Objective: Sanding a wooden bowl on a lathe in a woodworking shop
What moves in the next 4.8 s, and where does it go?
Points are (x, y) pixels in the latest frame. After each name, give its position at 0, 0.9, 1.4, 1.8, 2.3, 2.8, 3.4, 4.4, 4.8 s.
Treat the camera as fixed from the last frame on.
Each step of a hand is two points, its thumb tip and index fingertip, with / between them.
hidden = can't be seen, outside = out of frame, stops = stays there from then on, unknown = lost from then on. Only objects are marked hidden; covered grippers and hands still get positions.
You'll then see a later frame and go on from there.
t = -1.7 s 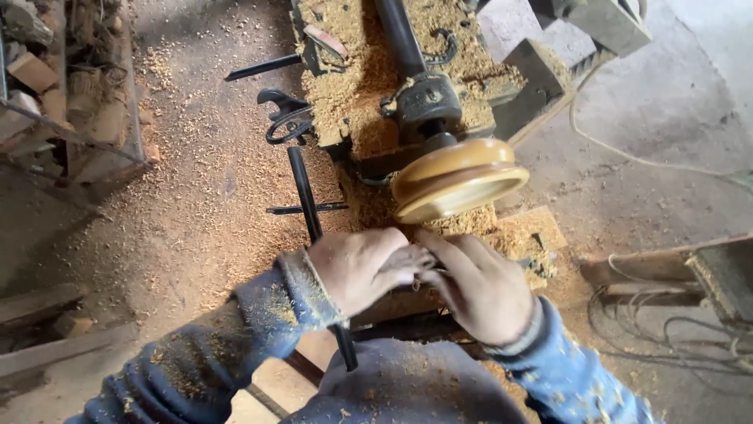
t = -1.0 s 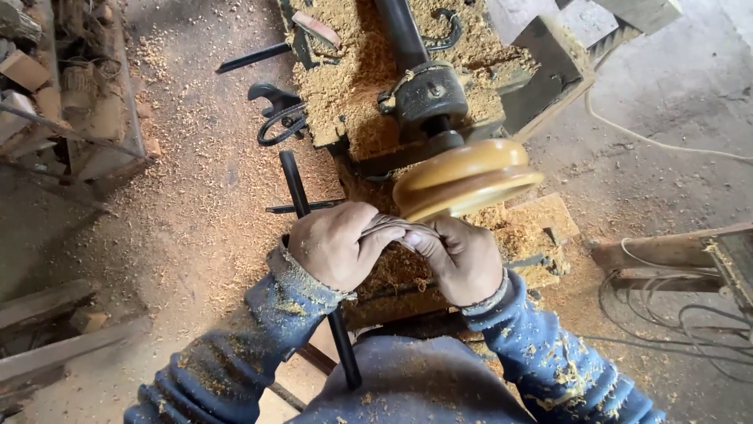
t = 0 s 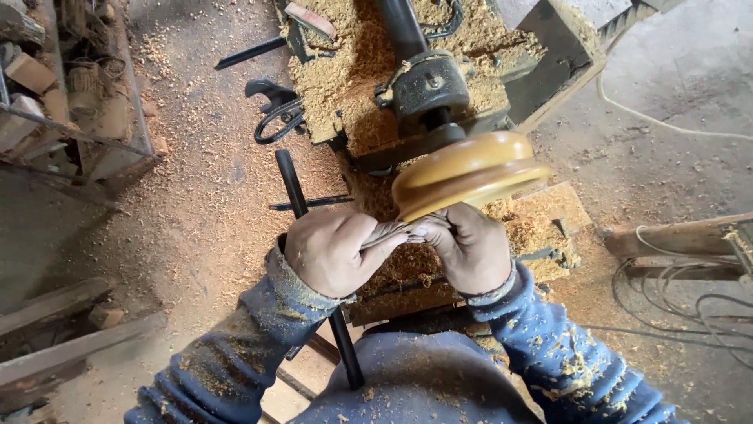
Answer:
brown twisted cloth rag: (398, 228) (405, 243) (408, 246) (405, 245) (413, 243) (415, 243) (416, 247) (409, 267) (416, 277)
left hand: (403, 232)/(372, 234) (404, 250)/(385, 257) (405, 255)/(382, 260) (408, 255)/(380, 264) (407, 259)/(382, 263) (410, 265)/(388, 262) (413, 269)/(392, 267) (414, 297)/(392, 286) (427, 308)/(419, 301)
right hand: (421, 221)/(423, 226) (419, 211)/(437, 206) (413, 260)/(429, 224) (417, 235)/(416, 227) (428, 242)/(426, 226) (420, 260)/(425, 225) (423, 274)/(424, 233) (411, 274)/(418, 236) (425, 252)/(421, 225)

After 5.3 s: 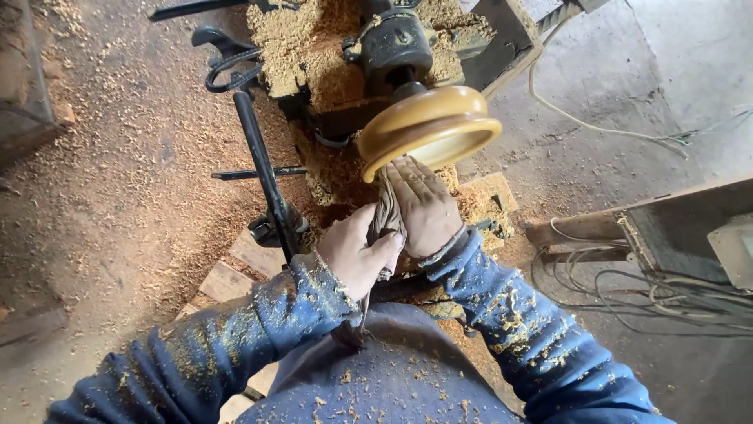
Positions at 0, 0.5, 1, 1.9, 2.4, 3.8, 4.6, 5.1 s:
brown twisted cloth rag: (387, 217) (387, 212) (389, 216) (391, 212) (390, 211) (357, 195) (352, 197) (349, 175)
left hand: (392, 232)/(385, 218) (398, 227)/(394, 214) (403, 234)/(393, 222) (395, 223)/(387, 208) (392, 223)/(383, 208) (337, 200)/(335, 194) (340, 197)/(324, 213) (336, 170)/(319, 179)
right hand: (396, 184)/(385, 168) (399, 190)/(391, 166) (395, 181)/(395, 170) (403, 160)/(437, 163) (388, 166)/(417, 167) (381, 188)/(383, 175) (371, 221)/(385, 179) (358, 229)/(388, 179)

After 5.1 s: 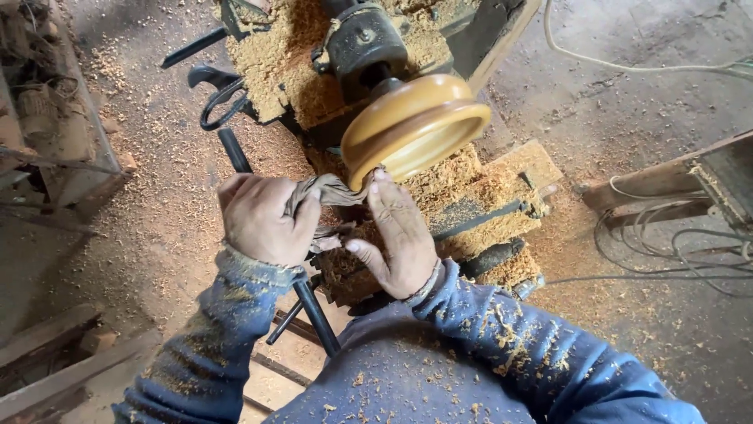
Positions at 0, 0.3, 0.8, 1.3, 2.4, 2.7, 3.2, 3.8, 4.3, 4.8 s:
brown twisted cloth rag: (327, 192) (319, 191) (311, 191) (307, 190) (310, 193) (304, 193) (346, 279) (351, 198) (339, 195) (334, 197)
left hand: (312, 189)/(297, 201) (312, 188)/(298, 205) (302, 186)/(285, 203) (297, 184)/(282, 201) (300, 189)/(283, 205) (286, 193)/(282, 204) (340, 278)/(329, 285) (347, 207)/(324, 199) (338, 196)/(317, 191) (335, 190)/(311, 200)
right hand: (348, 243)/(368, 187) (355, 231)/(367, 183) (342, 242)/(360, 190) (324, 254)/(356, 192) (330, 253)/(359, 191) (334, 255)/(355, 196) (380, 278)/(378, 234) (377, 203)/(392, 221) (344, 188)/(356, 212) (349, 184)/(355, 193)

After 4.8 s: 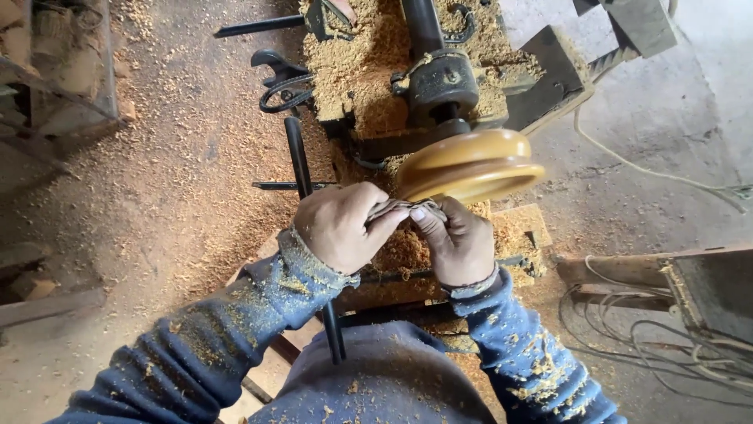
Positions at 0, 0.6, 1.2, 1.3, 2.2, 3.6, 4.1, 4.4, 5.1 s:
brown twisted cloth rag: (400, 208) (411, 210) (406, 204) (409, 204) (432, 162) (517, 145) (418, 156) (449, 157) (434, 136)
left hand: (405, 203)/(381, 206) (416, 213)/(391, 217) (399, 190)/(376, 189) (400, 193)/(375, 187) (418, 152)/(407, 148) (481, 159)/(486, 159) (401, 167)/(401, 166) (414, 166)/(417, 163) (405, 153)/(400, 150)
right hand: (417, 201)/(414, 210) (423, 197)/(419, 190) (415, 230)/(428, 219) (417, 244)/(437, 218) (454, 192)/(457, 177) (533, 158)/(519, 144) (450, 137)/(432, 138) (504, 147)/(494, 156) (478, 141)/(468, 134)

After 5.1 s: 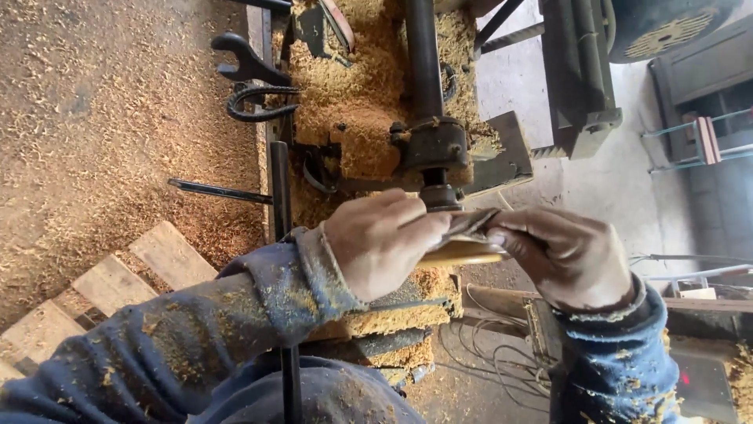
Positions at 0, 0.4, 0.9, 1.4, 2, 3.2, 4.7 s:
brown twisted cloth rag: (467, 224) (452, 206) (468, 226) (486, 248) (506, 253) (492, 250) (483, 239)
left hand: (439, 235)/(436, 232) (425, 211)/(427, 209) (439, 237)/(433, 241) (457, 255)/(454, 251) (482, 248)/(483, 257) (474, 259)/(467, 257) (458, 234)/(461, 234)
right hand: (503, 238)/(494, 227) (484, 216)/(480, 219) (505, 238)/(494, 232) (511, 264)/(510, 253) (524, 273)/(522, 267) (518, 250)/(507, 246) (520, 242)/(509, 244)

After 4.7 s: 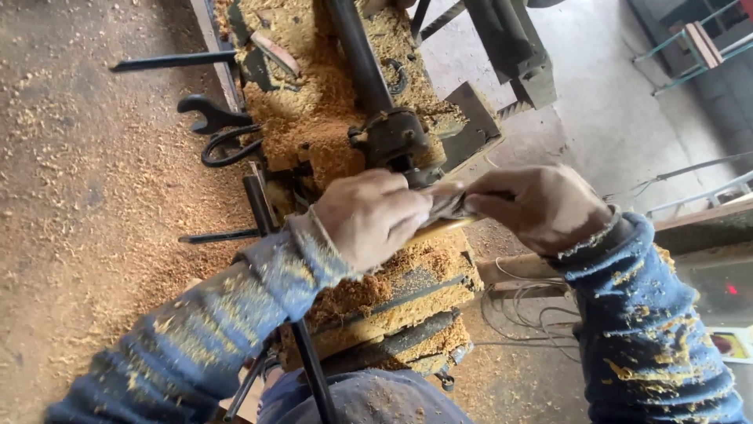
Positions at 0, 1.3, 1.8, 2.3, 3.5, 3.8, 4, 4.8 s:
brown twisted cloth rag: (442, 206) (424, 200) (402, 189) (434, 218) (438, 238) (428, 233) (417, 230) (391, 267)
left hand: (418, 208)/(421, 207) (403, 214)/(395, 211) (390, 193)/(394, 187) (410, 230)/(412, 219) (425, 236)/(443, 232) (415, 226)/(415, 232) (397, 233)/(392, 231) (382, 266)/(381, 274)
right hand: (476, 198)/(468, 203) (452, 193)/(454, 195) (435, 175)/(435, 181) (466, 205)/(455, 207) (445, 255)/(450, 254) (445, 254)/(450, 246) (434, 253)/(441, 245) (385, 264)/(391, 260)

